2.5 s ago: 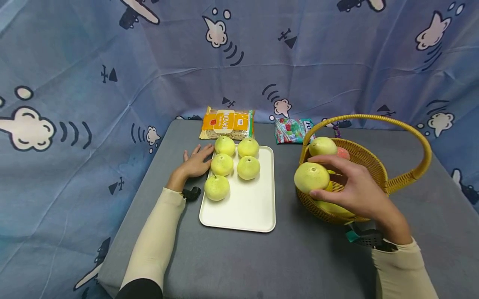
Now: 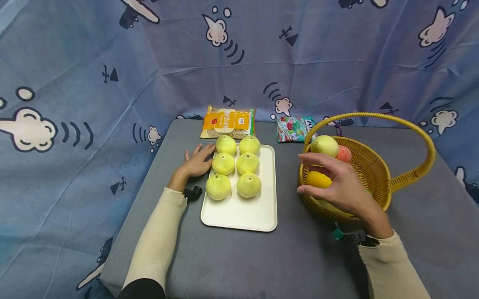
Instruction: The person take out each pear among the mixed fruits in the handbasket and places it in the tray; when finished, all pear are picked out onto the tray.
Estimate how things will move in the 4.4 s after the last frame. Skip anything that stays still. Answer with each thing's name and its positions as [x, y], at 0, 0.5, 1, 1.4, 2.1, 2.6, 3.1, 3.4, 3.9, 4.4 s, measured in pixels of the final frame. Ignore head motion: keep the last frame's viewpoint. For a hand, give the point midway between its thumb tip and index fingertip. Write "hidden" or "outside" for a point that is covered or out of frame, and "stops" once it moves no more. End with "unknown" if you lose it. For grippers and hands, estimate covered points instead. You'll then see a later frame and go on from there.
pale green pear: [324, 147] [324, 147] [324, 147] [325, 148] [331, 156] [313, 181] [272, 198] [249, 208] [235, 211] [234, 208]
right hand: [306, 173] [343, 160] [336, 148] [327, 148] [333, 154] [319, 180] [278, 198] [255, 208] [240, 211] [241, 209]

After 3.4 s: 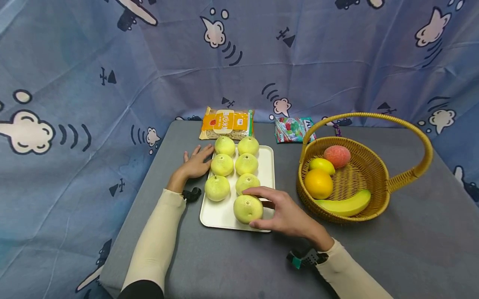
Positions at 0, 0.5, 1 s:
pale green pear: [248, 208] [233, 212] [232, 208]
right hand: [254, 208] [239, 212] [239, 209]

